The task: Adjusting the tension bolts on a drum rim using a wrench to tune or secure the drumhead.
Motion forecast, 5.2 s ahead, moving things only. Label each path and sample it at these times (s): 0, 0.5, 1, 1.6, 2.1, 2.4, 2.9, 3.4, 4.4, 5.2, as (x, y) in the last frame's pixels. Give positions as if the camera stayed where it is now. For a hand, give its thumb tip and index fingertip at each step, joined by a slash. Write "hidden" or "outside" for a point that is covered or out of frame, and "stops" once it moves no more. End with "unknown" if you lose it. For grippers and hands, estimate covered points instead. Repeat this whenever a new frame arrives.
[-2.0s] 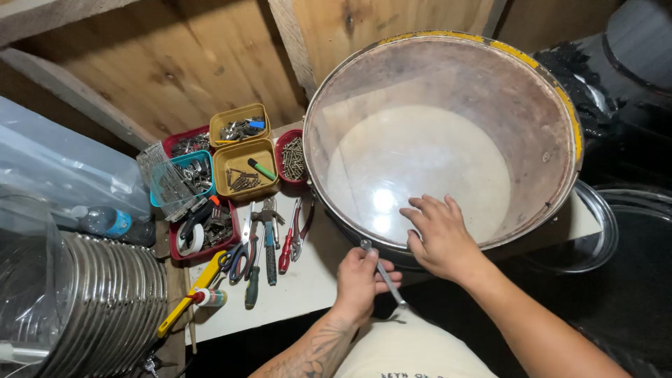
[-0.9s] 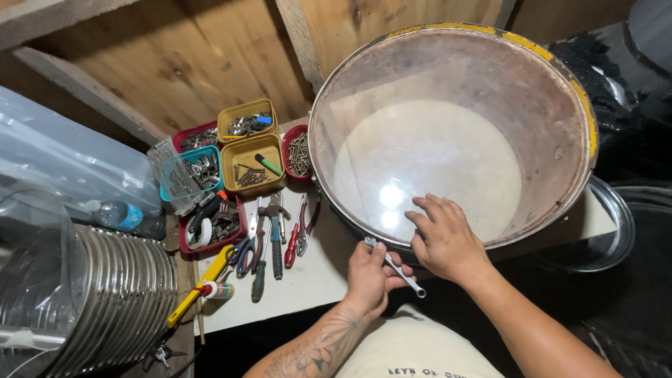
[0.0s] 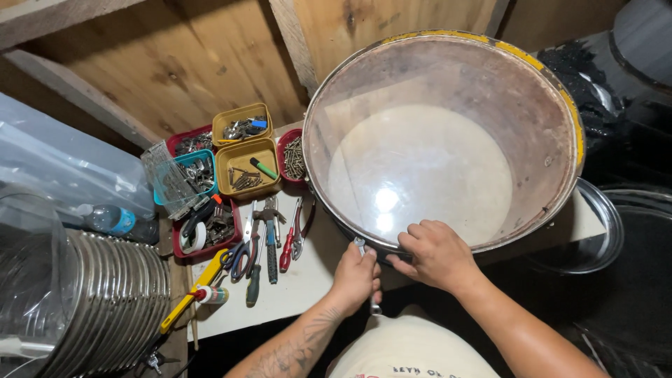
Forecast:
silver ring wrench: (369, 277) (347, 246) (356, 279) (364, 278) (365, 277) (352, 249) (351, 246) (368, 277) (358, 252) (368, 284)
left hand: (373, 249)/(369, 254) (356, 251)/(347, 251) (359, 257)/(366, 259) (363, 249)/(373, 255) (372, 247)/(379, 255) (360, 263)/(354, 262) (353, 250)/(352, 257) (367, 250)/(376, 255) (365, 266)/(359, 272) (374, 258)/(384, 266)
right hand: (391, 258)/(412, 250) (397, 257)/(407, 247) (394, 256)/(410, 247) (401, 256)/(410, 246) (399, 258)/(409, 245) (398, 259)/(409, 247) (398, 260)/(409, 246) (406, 257)/(415, 248) (409, 264)/(420, 253) (412, 263)/(422, 253)

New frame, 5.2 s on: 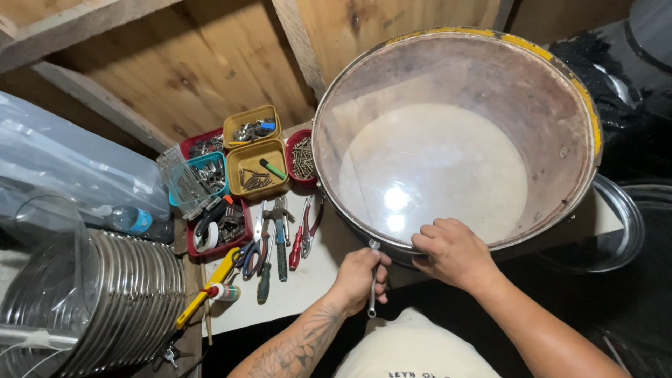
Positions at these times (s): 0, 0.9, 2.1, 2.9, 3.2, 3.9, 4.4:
silver ring wrench: (373, 280) (366, 241) (370, 273) (350, 252) (339, 286) (382, 275) (403, 269)
left hand: (378, 254)/(388, 262) (362, 259)/(358, 248) (389, 262)/(382, 270) (364, 267)/(352, 263) (350, 294)/(342, 297) (379, 250)/(387, 256) (388, 246)/(393, 252)
right hand: (417, 259)/(426, 249) (415, 260)/(426, 248) (414, 257)/(426, 249) (412, 256)/(424, 245) (433, 260)/(447, 253) (442, 222)/(454, 220) (422, 227)/(432, 224)

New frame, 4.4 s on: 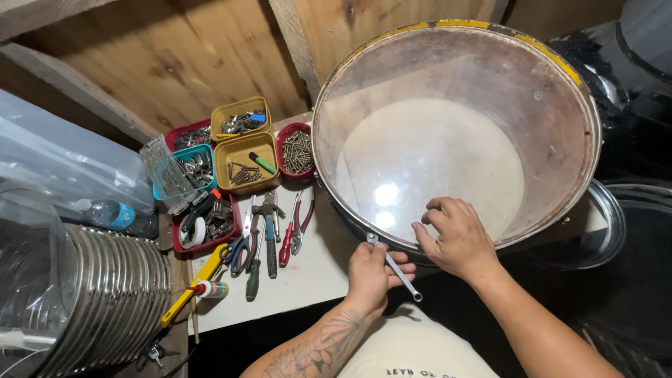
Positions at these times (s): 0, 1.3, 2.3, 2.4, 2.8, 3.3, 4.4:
silver ring wrench: (396, 268) (395, 268) (381, 271) (389, 269) (362, 269) (351, 236) (355, 236)
left hand: (381, 244)/(387, 250) (381, 247)/(383, 246) (377, 248)/(378, 251) (381, 248)/(382, 249) (373, 249)/(377, 249) (354, 242)/(354, 241) (361, 237)/(346, 234)

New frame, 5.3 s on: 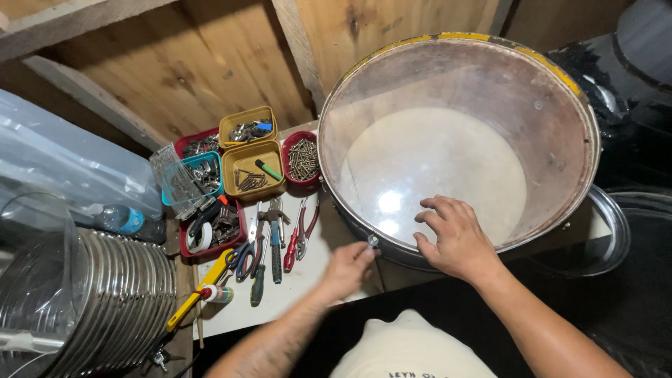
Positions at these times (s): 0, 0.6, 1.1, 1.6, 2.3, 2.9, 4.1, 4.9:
silver ring wrench: (366, 251) (367, 259) (393, 273) (361, 240) (397, 270) (362, 240) (361, 238) (389, 278)
left hand: (372, 253)/(377, 254) (366, 257)/(371, 254) (388, 249)/(390, 258) (365, 243)/(351, 242) (386, 248)/(390, 254) (365, 245)/(351, 243) (367, 243)/(349, 238) (387, 251)/(388, 259)
right hand: (417, 235)/(420, 223) (416, 235)/(420, 223) (417, 236)/(419, 219) (416, 237)/(420, 223) (417, 237)/(418, 219) (417, 237)/(419, 224) (417, 236)/(419, 219) (381, 291)/(378, 252)

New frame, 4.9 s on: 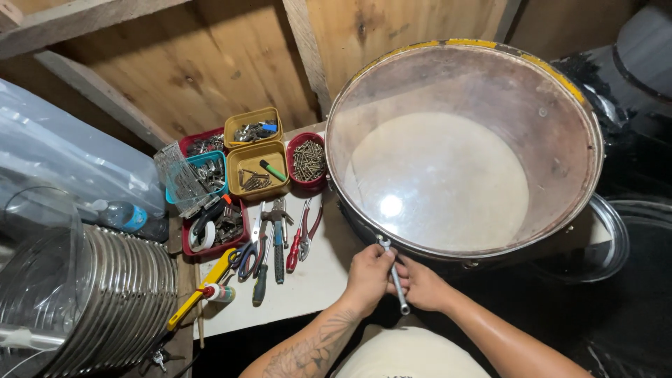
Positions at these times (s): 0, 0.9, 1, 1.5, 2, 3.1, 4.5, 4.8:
silver ring wrench: (395, 277) (366, 241) (367, 238) (374, 272) (397, 272) (385, 272) (394, 268) (383, 274)
large drum with clear head: (463, 153) (464, 154) (465, 154) (465, 151) (466, 152) (469, 150) (476, 147) (476, 149)
left hand: (393, 251)/(393, 259) (371, 245)/(353, 250) (369, 243)/(354, 237) (376, 248)/(382, 255) (386, 245)/(395, 252) (383, 247)/(384, 254) stops
right hand: (385, 291)/(383, 252) (388, 283)/(387, 278) (389, 284)/(385, 273) (420, 237)/(374, 254) (411, 240)/(399, 270) (410, 241)/(378, 248) (410, 240)/(387, 254) (410, 241)/(380, 245)

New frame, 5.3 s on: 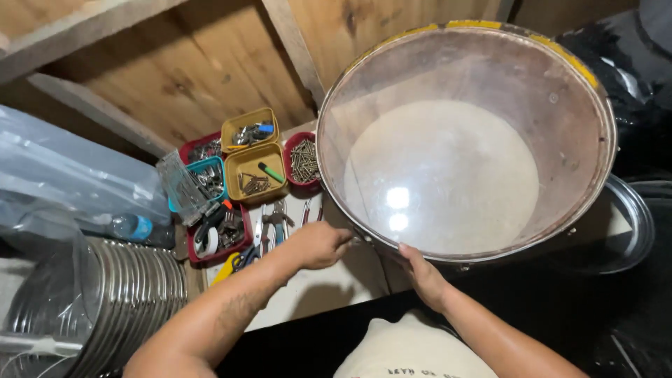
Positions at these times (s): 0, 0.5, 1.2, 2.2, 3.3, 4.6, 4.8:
silver ring wrench: (352, 242) (359, 275) (384, 273) (406, 278) (368, 245) (378, 244) (375, 245)
large drum with clear head: (466, 145) (465, 146) (475, 149) (479, 146) (482, 147) stops
left hand: (355, 245)/(344, 244) (364, 251)/(365, 256) (391, 261)/(390, 277) (395, 252)/(398, 258) (374, 248)/(376, 255) (385, 248)/(371, 242) (380, 246)/(365, 256)
right hand: (401, 245)/(374, 244) (401, 245)/(369, 250) (432, 257)/(403, 255) (425, 245)/(403, 261) (422, 248)/(394, 247) stops

